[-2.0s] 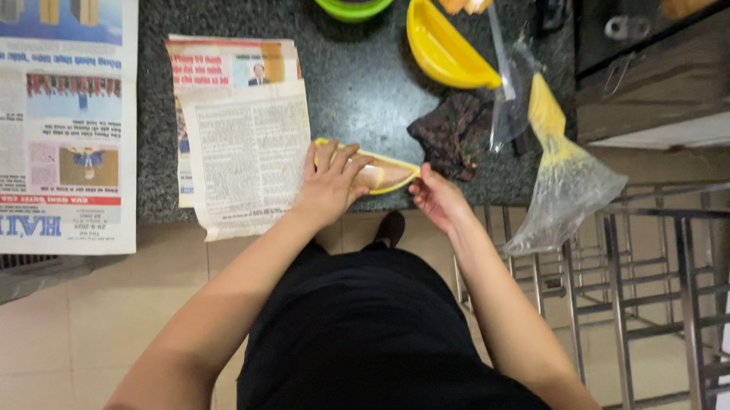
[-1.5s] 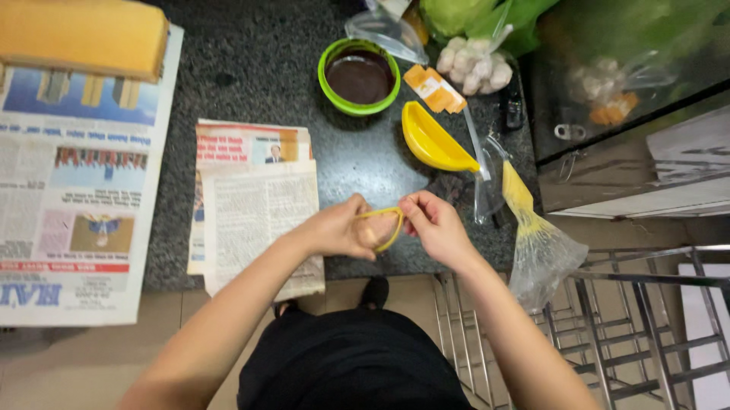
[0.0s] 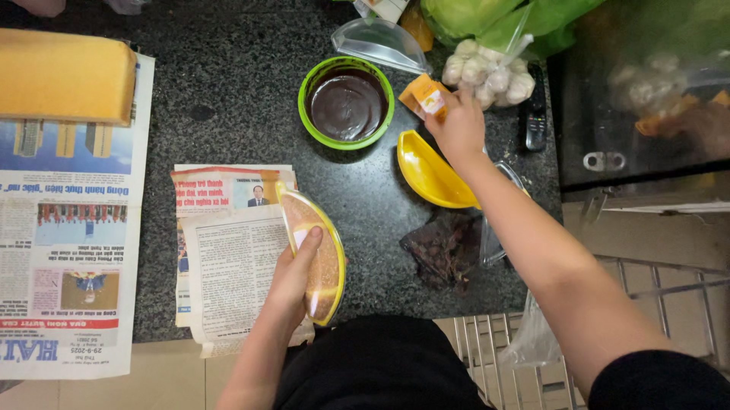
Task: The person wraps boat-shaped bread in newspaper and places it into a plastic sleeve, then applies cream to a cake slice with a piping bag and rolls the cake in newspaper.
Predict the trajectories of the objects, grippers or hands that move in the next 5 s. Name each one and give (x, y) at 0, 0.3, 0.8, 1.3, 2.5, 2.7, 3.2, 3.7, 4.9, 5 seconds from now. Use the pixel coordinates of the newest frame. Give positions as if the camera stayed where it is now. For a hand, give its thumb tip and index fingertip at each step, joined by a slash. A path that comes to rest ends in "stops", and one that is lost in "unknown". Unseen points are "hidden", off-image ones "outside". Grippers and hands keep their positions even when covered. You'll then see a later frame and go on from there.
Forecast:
banana-shaped yellow box with cake and clear lid: (313, 255) (300, 241) (239, 280) (226, 278) (235, 282) (250, 307) (247, 309) (244, 308) outside outside
orange and white label sticker: (425, 98) (370, 159) (284, 247) (268, 256) (311, 238) (316, 209) (251, 280) (236, 296) outside outside
left hand: (316, 232)/(328, 236) (282, 225)/(314, 206) (217, 274)/(263, 240) (206, 276)/(246, 251) (231, 282)/(260, 257) (269, 330)/(273, 282) (275, 336)/(234, 256) (252, 288)/(243, 257) (451, 380)/(460, 369) outside/(498, 395)
right hand: (431, 116)/(441, 94) (383, 187)/(379, 175) (293, 280)/(293, 249) (274, 285)/(277, 256) (307, 268)/(317, 245) (312, 241)/(327, 211) (265, 306)/(267, 264) (248, 331)/(235, 290) outside outside

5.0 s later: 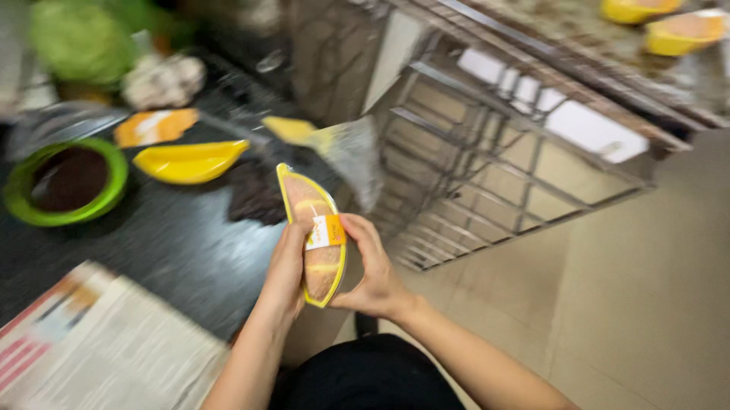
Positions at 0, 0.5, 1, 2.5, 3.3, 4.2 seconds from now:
banana-shaped yellow box with cake and clear lid: (314, 236) (519, 91) outside hidden hidden hidden
orange and white label sticker: (325, 231) (520, 89) outside hidden hidden hidden
small newspaper sheet with dense text: (120, 355) (120, 355) (120, 355) (181, 301) (165, 302) (152, 316)
left hand: (306, 219)/(321, 215) (486, 97)/(472, 89) (449, 75)/(445, 65) (184, 368)/(179, 374) (138, 372)/(144, 372) (164, 381)/(145, 372)
right hand: (321, 300)/(342, 216) (487, 159)/(544, 89) outside (196, 242)/(199, 231) (172, 240)/(179, 241) (116, 280)/(98, 268)

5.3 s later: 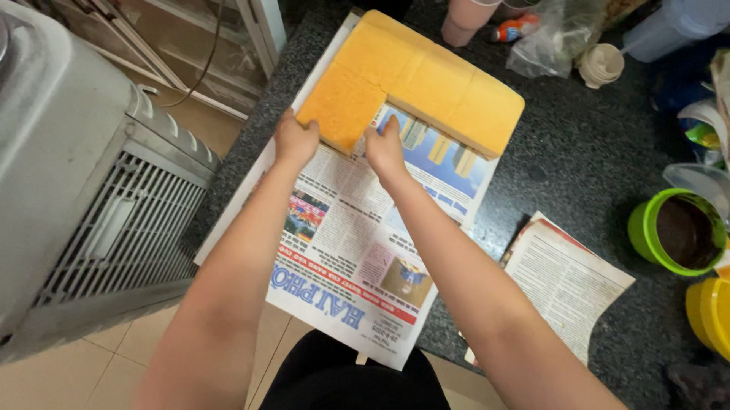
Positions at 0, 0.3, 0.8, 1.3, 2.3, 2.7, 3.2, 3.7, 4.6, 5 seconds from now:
square orange sponge cake slice: (340, 108) (343, 115) (386, 185) (547, 340) (559, 326) stops
piping bag of yellow cream: outside outside outside outside outside outside outside outside outside (675, 390)
left hand: (313, 119)/(291, 108) (324, 120)/(324, 127) (347, 203)/(351, 186) (507, 324)/(495, 301) outside outside outside outside (653, 400)/(658, 351) (524, 287)/(535, 278)
right hand: (369, 129)/(387, 119) (359, 111)/(370, 117) (430, 184)/(408, 183) (566, 364)/(558, 359) outside outside outside outside outside/(645, 374) (701, 373)/(653, 362)

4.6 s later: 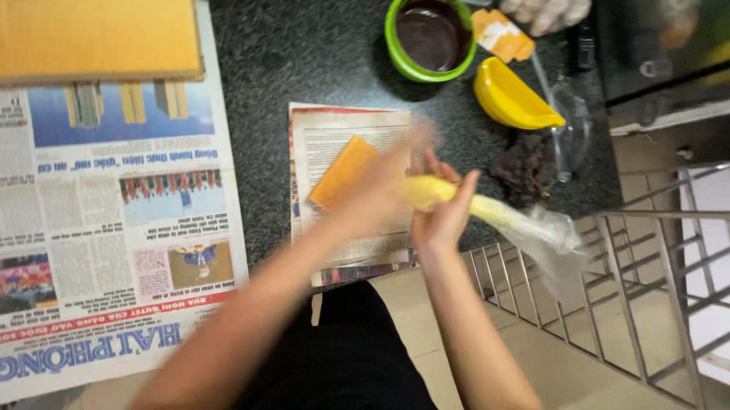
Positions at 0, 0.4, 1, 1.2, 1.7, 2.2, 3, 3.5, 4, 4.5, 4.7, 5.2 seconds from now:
piping bag of yellow cream: (473, 205) (442, 148) (419, 127) (399, 132) (421, 130) (403, 148) (429, 161) (429, 183) (518, 178) (512, 201) stops
left hand: (425, 191)/(423, 138) (305, 154)/(312, 137) (305, 155)/(308, 142) (305, 154)/(309, 142) (305, 155)/(308, 142) (305, 155)/(308, 142) (306, 153)/(308, 140) (305, 152)/(308, 141) (305, 150)/(308, 140) (324, 223)/(325, 213) (341, 244)/(337, 236) (368, 266)/(363, 251)
right hand: (475, 178)/(436, 162) (465, 132)/(428, 150) (446, 123)/(416, 148) (426, 136)/(395, 162) (460, 134)/(429, 155) (429, 159)/(400, 183) (455, 171)/(425, 196) (445, 189)/(418, 219) (496, 180)/(483, 178) (469, 144)/(454, 143) (454, 76)/(444, 85) (449, 60)/(437, 61)

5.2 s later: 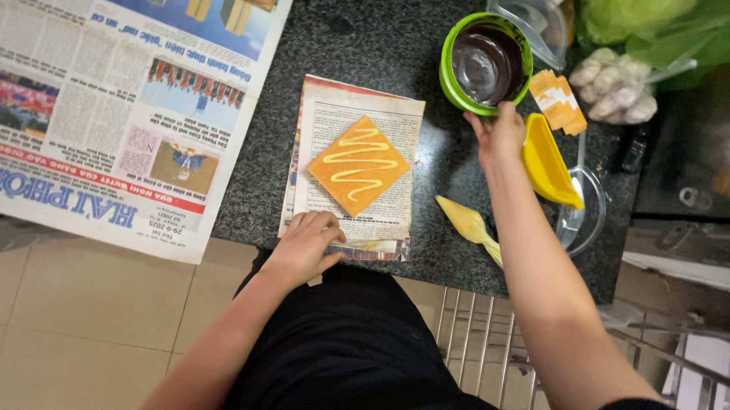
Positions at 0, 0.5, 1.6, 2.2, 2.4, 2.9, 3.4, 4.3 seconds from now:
square orange sponge cake slice: (358, 165) (358, 165) (358, 165) (358, 165) (358, 165) (358, 165) (364, 172) (362, 184)
green bowl of chocolate: (486, 64) (375, 68) (402, 120) stops
left hand: (338, 257)/(340, 240) (339, 250)/(337, 246) (333, 239)/(330, 236) (331, 250)/(337, 236) (330, 256)/(336, 238) (335, 234)/(335, 229) (341, 214)/(338, 208) (337, 221)/(334, 218)
right hand: (504, 99)/(493, 96) (421, 81)/(414, 83) (402, 197)/(405, 198) (387, 249)/(382, 242) (377, 255)/(375, 246) (374, 240)/(372, 231) (377, 215)/(384, 211) (379, 220)/(386, 214)

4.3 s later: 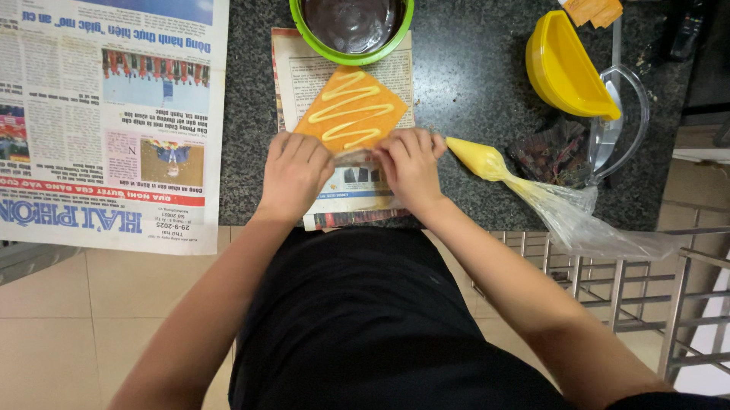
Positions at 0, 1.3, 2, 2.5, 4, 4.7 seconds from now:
small newspaper sheet with dense text: (346, 100) (347, 103) (346, 100) (344, 100) (342, 81) (341, 92)
square orange sponge cake slice: (351, 114) (349, 105) (349, 105) (349, 105) (351, 93) (349, 103)
left hand: (330, 160)/(325, 158) (332, 194)/(347, 167) (333, 203)/(340, 171) (335, 196)/(344, 170) (340, 128)/(334, 123) (334, 158)/(337, 152)
right hand: (377, 153)/(382, 145) (381, 187)/(368, 170) (379, 196)/(376, 170) (384, 198)/(389, 167) (363, 124)/(367, 118) (362, 158)/(361, 141)

